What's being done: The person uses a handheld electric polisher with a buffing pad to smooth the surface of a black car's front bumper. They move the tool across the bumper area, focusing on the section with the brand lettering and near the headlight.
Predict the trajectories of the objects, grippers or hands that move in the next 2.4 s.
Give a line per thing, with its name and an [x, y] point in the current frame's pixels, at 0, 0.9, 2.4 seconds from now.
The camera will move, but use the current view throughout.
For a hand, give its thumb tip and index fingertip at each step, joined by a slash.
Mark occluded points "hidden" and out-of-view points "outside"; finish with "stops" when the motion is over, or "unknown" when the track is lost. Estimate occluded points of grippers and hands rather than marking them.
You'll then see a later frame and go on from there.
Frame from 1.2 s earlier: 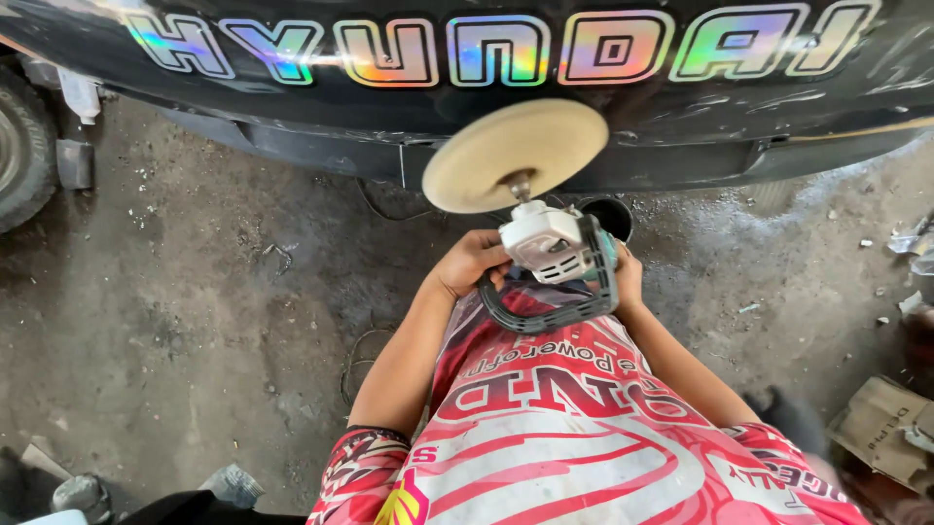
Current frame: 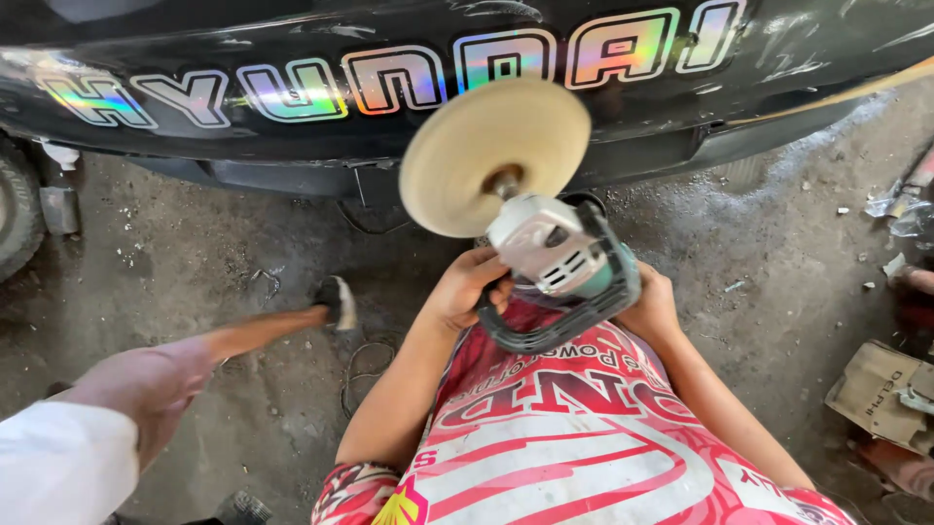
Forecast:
teal electric polisher with round buffing pad: [537, 233] [513, 239] [363, 250]
left hand: [507, 259]/[513, 266] [485, 259]/[494, 268] [339, 280]/[361, 279]
right hand: [596, 296]/[608, 270] [583, 288]/[594, 261] [504, 299]/[519, 266]

